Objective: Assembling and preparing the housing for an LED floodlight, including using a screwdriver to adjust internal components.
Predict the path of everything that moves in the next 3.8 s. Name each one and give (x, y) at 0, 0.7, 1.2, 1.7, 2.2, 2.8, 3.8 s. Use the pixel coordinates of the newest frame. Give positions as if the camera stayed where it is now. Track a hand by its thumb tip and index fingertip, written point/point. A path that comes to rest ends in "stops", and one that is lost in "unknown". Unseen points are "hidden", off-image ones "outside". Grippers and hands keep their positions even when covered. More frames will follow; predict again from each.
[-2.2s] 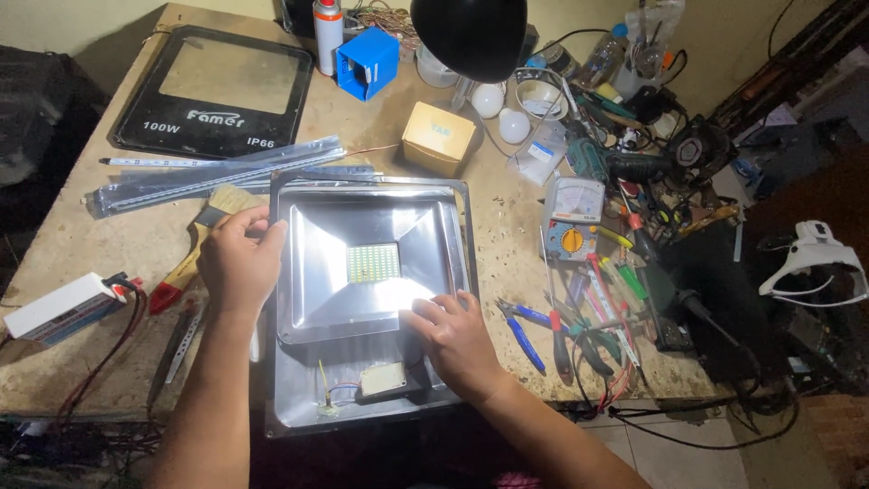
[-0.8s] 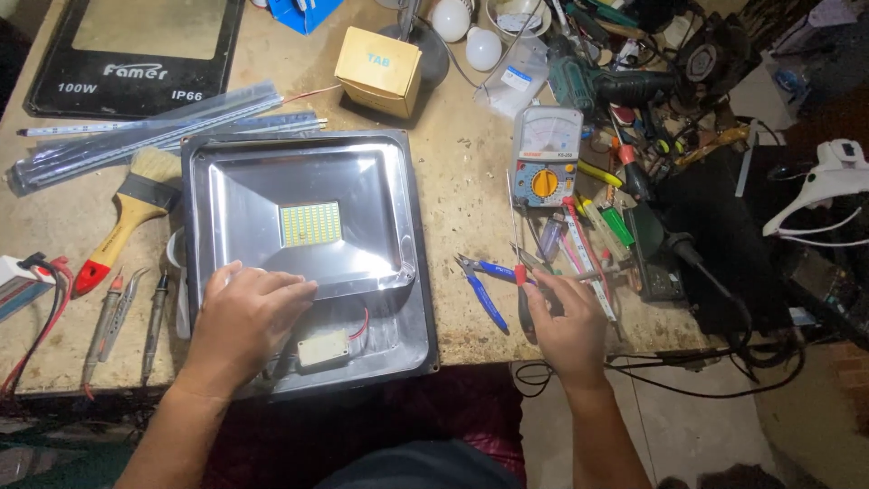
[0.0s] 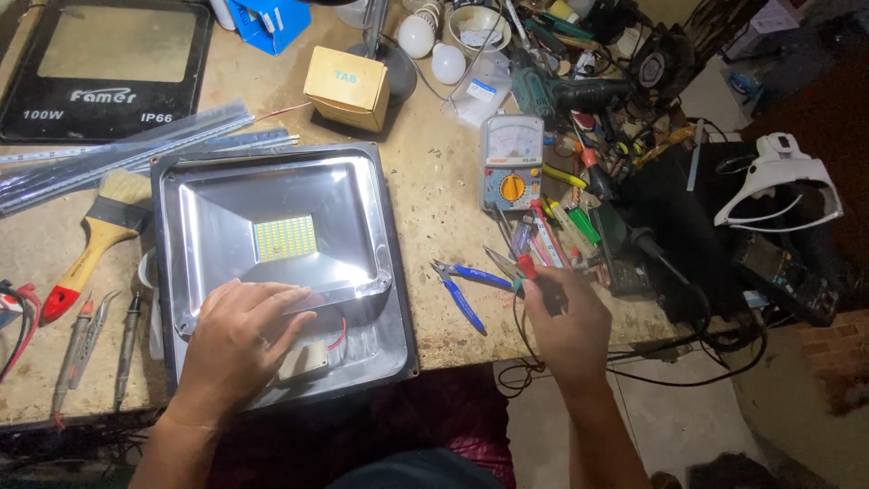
red and black screwdriver: (525, 268) (504, 288) (509, 291) (480, 305) (467, 310) (506, 252) (417, 255)
left hand: (311, 320)/(307, 294) (314, 307)/(312, 295) (358, 276)/(355, 271) (346, 239)/(373, 243) (338, 251)/(357, 253) (355, 285)/(372, 284) (371, 290)/(366, 298)
right hand: (528, 287)/(533, 273) (516, 308)/(516, 297) (525, 311)/(523, 300) (506, 322)/(505, 314) (492, 325)/(491, 318) (546, 250)/(598, 202) (433, 246)/(463, 195)

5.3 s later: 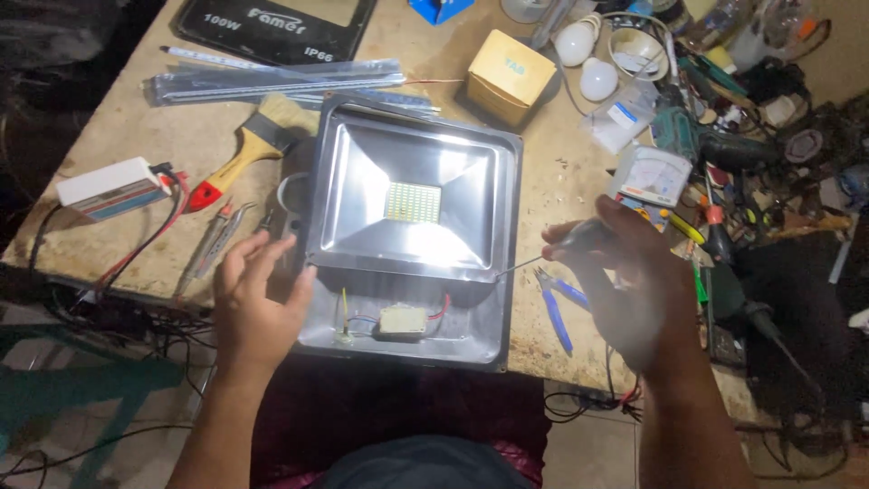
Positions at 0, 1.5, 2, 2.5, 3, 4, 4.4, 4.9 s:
red and black screwdriver: (553, 253) (561, 242) (560, 251) (589, 258) (643, 228) (623, 307) (606, 307) (577, 265)
left hand: (309, 272)/(294, 243) (322, 273)/(336, 254) (323, 275)/(334, 253) (321, 274)/(334, 254) (326, 281)/(329, 249) (465, 270)/(470, 256) (446, 271)/(454, 274) (407, 258)/(419, 257)
right hand: (560, 263)/(595, 208) (569, 249)/(615, 195) (562, 255)/(609, 215) (597, 258)/(689, 225) (647, 228)/(715, 210) (639, 317)/(798, 339) (635, 319)/(788, 331) (617, 275)/(759, 254)

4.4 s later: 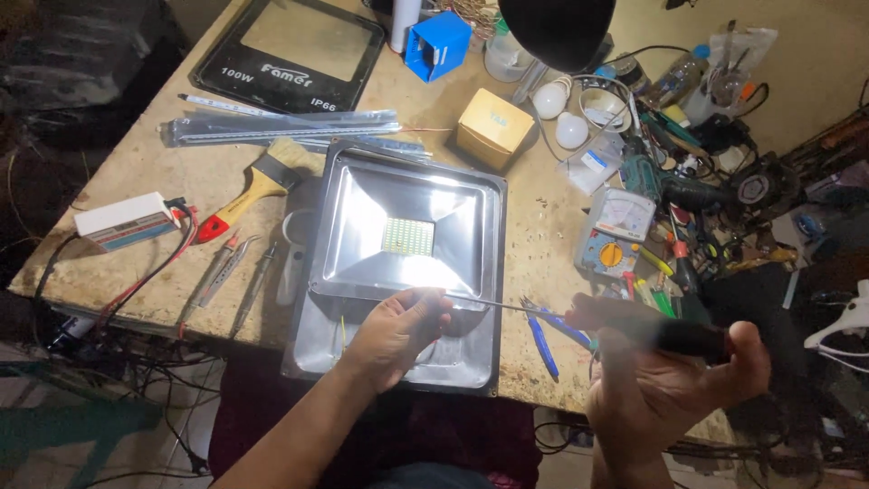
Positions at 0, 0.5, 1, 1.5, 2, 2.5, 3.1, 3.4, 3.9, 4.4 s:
red and black screwdriver: (584, 319) (558, 283) (397, 93) (332, 72) (334, 74) (332, 78) (319, 77) (318, 70) (330, 69) (318, 59)
left hand: (441, 296)/(448, 299) (405, 284)/(415, 283) (324, 189)/(323, 183) (328, 194)/(324, 169) (333, 188)/(324, 169) (339, 188)/(324, 166) (337, 165)/(331, 144) (352, 135)/(343, 131) (345, 134)/(351, 131) (340, 163)/(334, 155)
right hand: (609, 330)/(727, 329) (592, 293)/(699, 268) (411, 92)/outside (327, 63)/outside (329, 65)/outside (324, 69)/(347, 0) (317, 71)/outside (307, 66)/outside (319, 72)/outside (314, 46)/outside

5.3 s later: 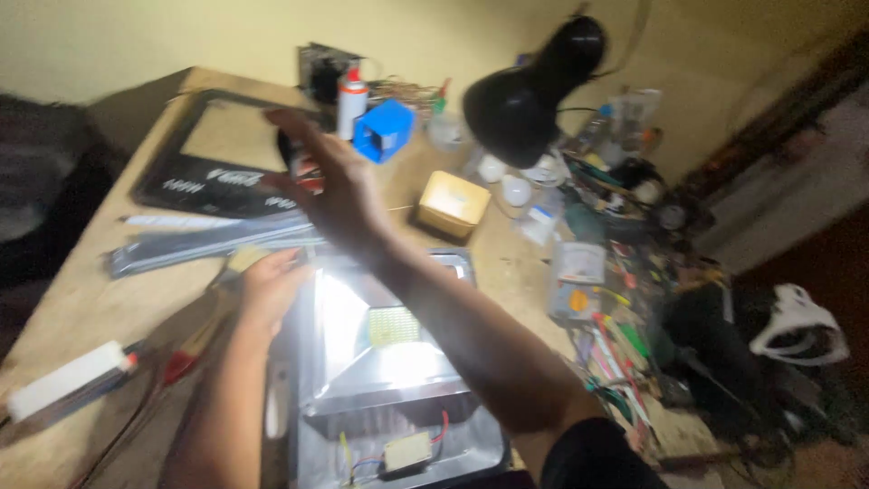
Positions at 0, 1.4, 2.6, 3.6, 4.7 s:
red and black screwdriver: (299, 183) (307, 191) (301, 188) (314, 194) (510, 261)
left hand: (312, 270)/(297, 251) (310, 275)/(293, 256) (317, 274)/(301, 253) (319, 249)/(307, 220) (427, 300)/(434, 291)
right hand: (272, 178)/(277, 117) (279, 179)/(273, 121) (287, 180)/(284, 114) (311, 185)/(300, 111) (503, 268)/(511, 246)

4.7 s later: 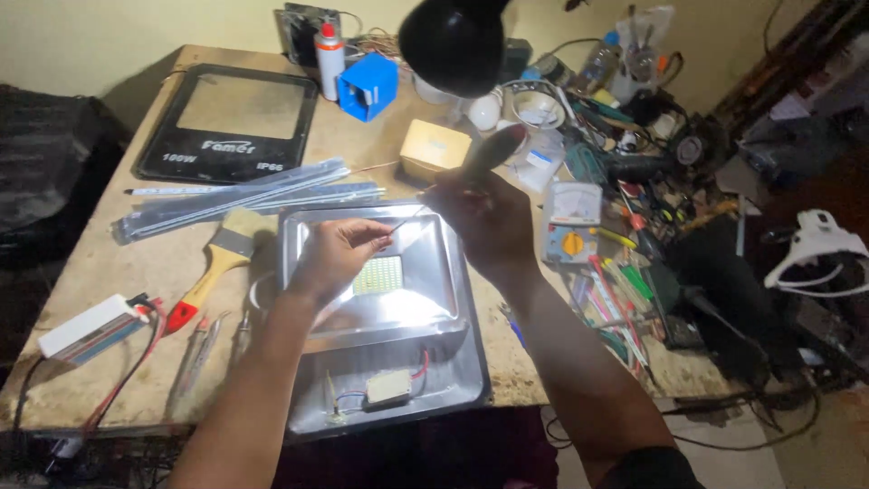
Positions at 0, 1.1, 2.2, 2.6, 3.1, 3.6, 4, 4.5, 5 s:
red and black screwdriver: (448, 187) (562, 302) (512, 285) (520, 279) (510, 276) (519, 281) (534, 320) (520, 352) (531, 347)
left hand: (388, 240)/(394, 230) (485, 320)/(491, 312) (464, 327)/(472, 315) (465, 325)/(470, 314) (477, 312)/(484, 309) (471, 321)/(474, 314) (411, 330)/(416, 318) (343, 371)/(344, 366) (402, 369)/(402, 360)
right hand: (440, 194)/(448, 172) (554, 310)/(584, 251) (500, 292)/(517, 239) (507, 280)/(524, 240) (502, 291)/(518, 224) (502, 295)/(509, 279) (497, 331)/(506, 316) (490, 359)/(495, 351) (501, 352)/(507, 344)

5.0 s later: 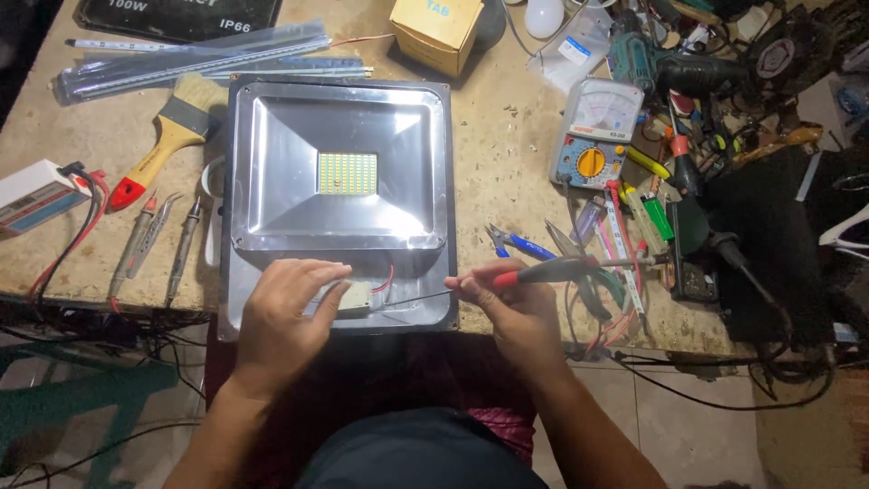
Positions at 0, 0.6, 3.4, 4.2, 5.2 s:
red and black screwdriver: (502, 280) (661, 270) hidden (431, 240) (357, 283)
silver floodlight reflector: (345, 174) (345, 174) hidden (350, 165) (330, 156)
left hand: (351, 285)/(351, 275) (486, 237)/(471, 242) unknown
right hand: (467, 281)/(476, 273) (624, 252)/(624, 250) unknown

